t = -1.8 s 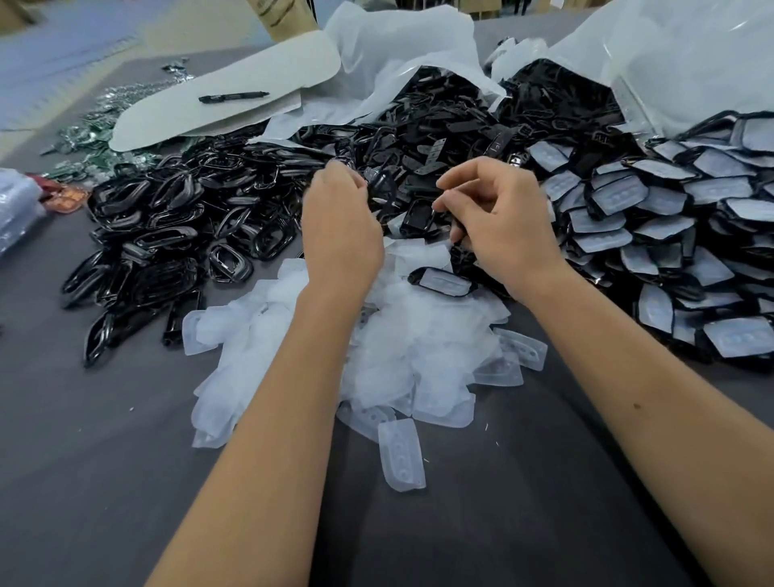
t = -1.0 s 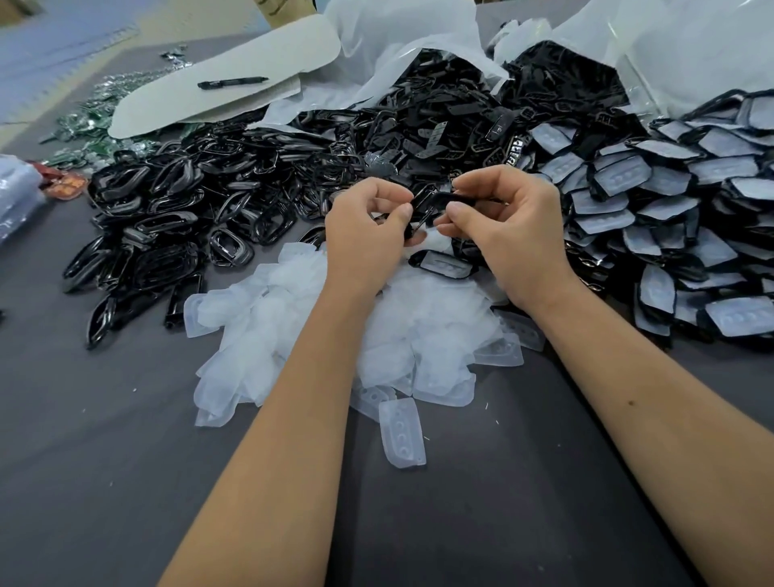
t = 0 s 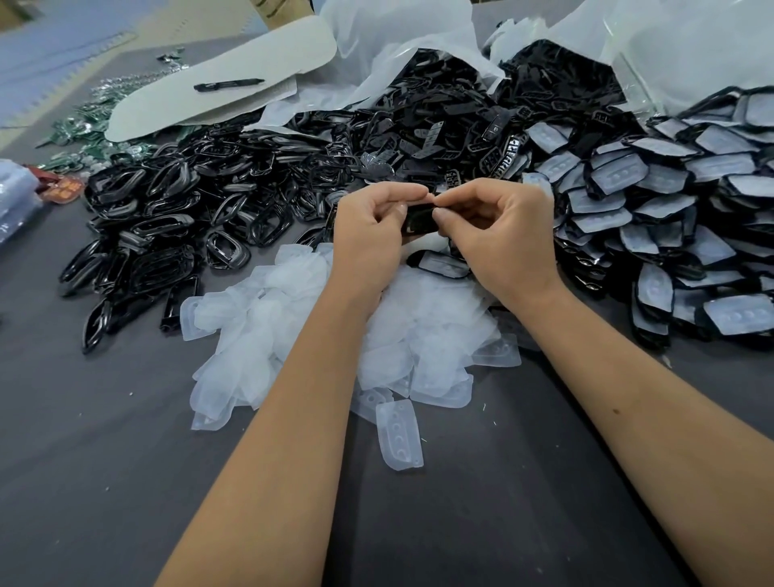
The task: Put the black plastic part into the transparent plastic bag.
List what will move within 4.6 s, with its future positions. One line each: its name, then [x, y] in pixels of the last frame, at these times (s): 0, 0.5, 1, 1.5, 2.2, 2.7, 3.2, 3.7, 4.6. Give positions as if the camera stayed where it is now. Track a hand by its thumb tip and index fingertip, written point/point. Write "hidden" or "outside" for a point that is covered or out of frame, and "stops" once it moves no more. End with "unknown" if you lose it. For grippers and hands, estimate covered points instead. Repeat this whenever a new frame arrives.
black plastic key fob frame: [420, 218] [431, 210] [437, 203] [362, 187] [379, 191] [416, 207] [425, 207] [430, 213] [439, 213]
black plastic button insert: [427, 218] [436, 210] [439, 203] [367, 189] [382, 193] [419, 207] hidden hidden hidden
translucent plastic cover: [399, 434] [399, 434] [399, 434] [399, 434] [394, 284] [447, 225] [445, 213] [433, 211] [438, 215]
left hand: [393, 213]/[422, 199] [412, 229]/[425, 196] [425, 216]/[428, 196] [356, 206]/[354, 189] [371, 210]/[370, 194] [410, 220]/[404, 210] [427, 220]/[424, 200] [412, 228]/[429, 203] [426, 224]/[435, 198]
right hand: [440, 211]/[439, 202] [440, 206]/[459, 187] [451, 202]/[461, 197] [380, 371]/[375, 355] [389, 272]/[415, 261] [440, 204]/[444, 198] [453, 193]/[462, 190] [447, 195]/[458, 196] [444, 206]/[456, 198]

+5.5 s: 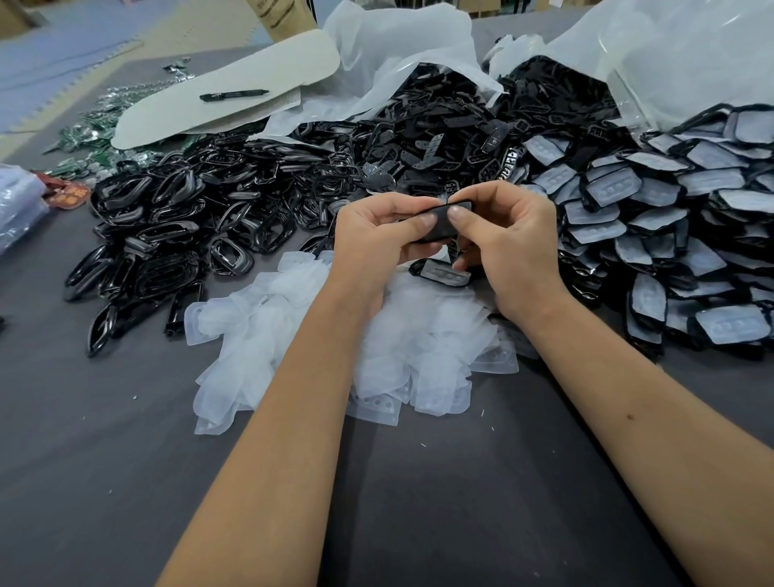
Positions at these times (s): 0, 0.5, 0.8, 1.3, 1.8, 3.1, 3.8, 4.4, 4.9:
black plastic key fob frame: [440, 221] [442, 222] [441, 223] [443, 224] [439, 225] [426, 194] [438, 214] stops
left hand: [430, 225]/[435, 210] [427, 225]/[435, 212] [430, 225]/[437, 211] [431, 226]/[437, 214] [433, 232]/[437, 211] [403, 194]/[420, 199] [419, 219]/[426, 200] [423, 210]/[398, 206] [421, 211]/[411, 213]
right hand: [451, 213]/[451, 208] [449, 216]/[450, 210] [452, 215]/[450, 213] [463, 212]/[452, 213] [462, 211]/[447, 210] [445, 217]/[442, 201] [469, 204]/[453, 202] [461, 206]/[459, 205] [453, 210]/[456, 209]

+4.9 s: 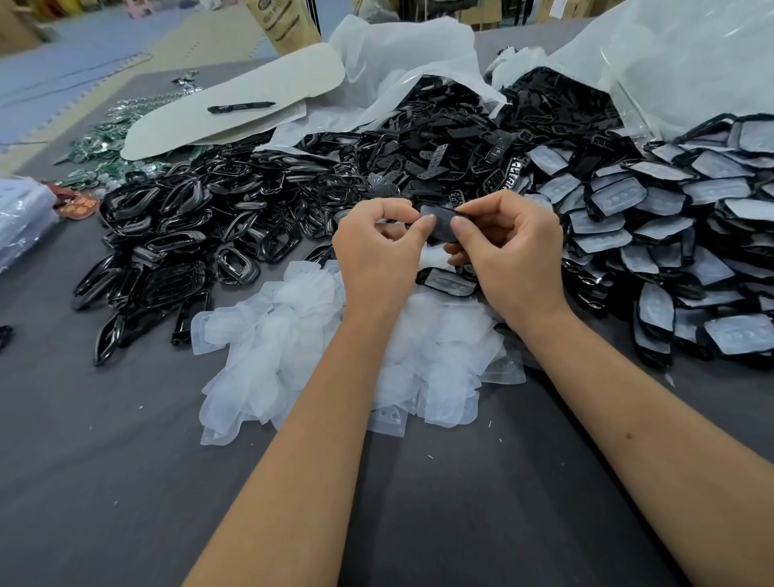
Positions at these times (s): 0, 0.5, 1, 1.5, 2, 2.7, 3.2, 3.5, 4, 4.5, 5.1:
black plastic key fob frame: [440, 224] [443, 226] [446, 228] [446, 229] [445, 230] [411, 221] [428, 204] [431, 209] [433, 218] [438, 216] [664, 168]
translucent plastic cover: [440, 224] [443, 226] [446, 228] [447, 229] [445, 230] [410, 217] hidden hidden hidden hidden [665, 165]
left hand: [426, 221]/[416, 223] [428, 221]/[419, 226] [427, 233]/[429, 220] [432, 230]/[428, 224] [426, 223]/[431, 220] [387, 191]/[404, 215] [414, 212]/[419, 213] [415, 213]/[419, 217] [418, 215]/[426, 219] [420, 216]/[420, 216] [628, 177]/[643, 145]
right hand: [458, 220]/[461, 219] [458, 223]/[462, 220] [472, 221]/[461, 214] [471, 215]/[455, 212] [463, 220]/[452, 215] [438, 225]/[433, 212] [456, 215]/[434, 198] [450, 232]/[453, 189] [452, 223]/[453, 200] [457, 228]/[455, 199] [709, 160]/[682, 148]

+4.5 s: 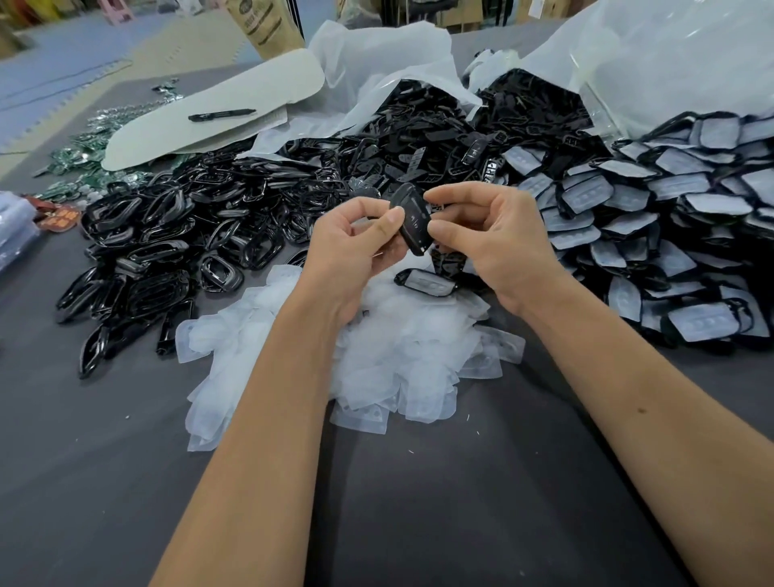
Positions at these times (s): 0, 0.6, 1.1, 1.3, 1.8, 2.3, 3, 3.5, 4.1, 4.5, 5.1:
black plastic key fob frame: [412, 219] [627, 167] [715, 206] stops
translucent plastic cover: hidden [627, 164] [715, 204] stops
black plastic key fob frame: hidden hidden hidden hidden [344, 225] [342, 228] [389, 207] [385, 216] [404, 218] [415, 222] [416, 225]
left hand: [397, 219]/[397, 220] [593, 176]/[606, 146] [482, 216]/[494, 200] [391, 233]/[406, 217] [338, 251]/[339, 227] [312, 248]/[323, 226] [365, 201]/[366, 198] [367, 212]/[366, 208] [385, 224]/[391, 218] [389, 229]/[398, 213] [387, 227]/[405, 218]
right hand: [433, 230]/[430, 203] [668, 158]/[644, 147] [529, 181]/[501, 184] [448, 215]/[420, 200] [446, 214]/[434, 199] [426, 212]/[431, 219] [426, 232]/[441, 212] [436, 220]/[462, 229] [441, 226]/[440, 208] [431, 227]/[436, 217] [426, 230]/[425, 212]

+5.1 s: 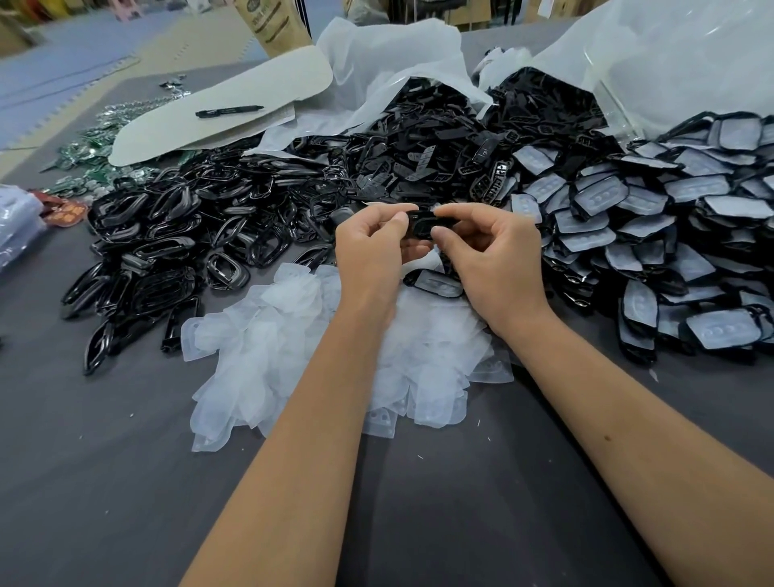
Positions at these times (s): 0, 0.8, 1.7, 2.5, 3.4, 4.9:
black plastic key fob frame: [426, 224] [433, 218] [433, 218] [435, 222] [432, 219] [385, 198]
black plastic button insert: [431, 224] [435, 218] [435, 218] [435, 222] [435, 219] [388, 198]
left hand: [396, 226]/[415, 217] [423, 225]/[419, 213] [423, 227]/[416, 220] [403, 216]/[423, 216] [424, 228]/[418, 214] [377, 217]/[370, 206]
right hand: [436, 229]/[436, 211] [452, 217]/[458, 216] [449, 228]/[447, 206] [448, 227]/[450, 210] [444, 216]/[473, 201] [407, 233]/[435, 256]

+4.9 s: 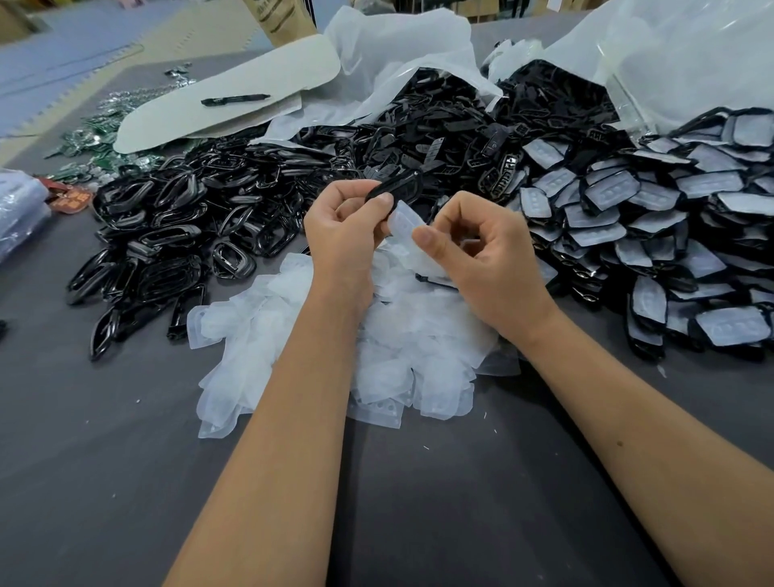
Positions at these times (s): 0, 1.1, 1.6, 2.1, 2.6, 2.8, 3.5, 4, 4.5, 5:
black plastic key fob frame: [394, 189] [419, 199] [419, 203] [424, 211] [422, 214] [424, 218] [442, 226] [443, 227] [443, 229] [444, 221]
black plastic button insert: [397, 189] [421, 199] [422, 203] [425, 211] [423, 214] [425, 218] hidden hidden hidden hidden
translucent plastic cover: [408, 225] [459, 211] [450, 211] [450, 200] [446, 216] [449, 226] [445, 227] [447, 230] [446, 231] [445, 222]
left hand: [385, 207]/[379, 196] [410, 214]/[414, 193] [412, 220]/[416, 196] [418, 220]/[425, 196] [407, 211]/[428, 200] [398, 203]/[434, 200] [430, 229]/[445, 210] [436, 230]/[446, 210] [438, 228]/[446, 212] [432, 224]/[442, 206]
right hand: [416, 224]/[445, 248] [469, 202]/[485, 213] [464, 213]/[454, 199] [464, 195]/[465, 201] [463, 208]/[459, 194] [459, 211]/[467, 188] [459, 212]/[487, 183] [458, 214]/[489, 179] [456, 213]/[490, 186] [459, 204]/[473, 200]

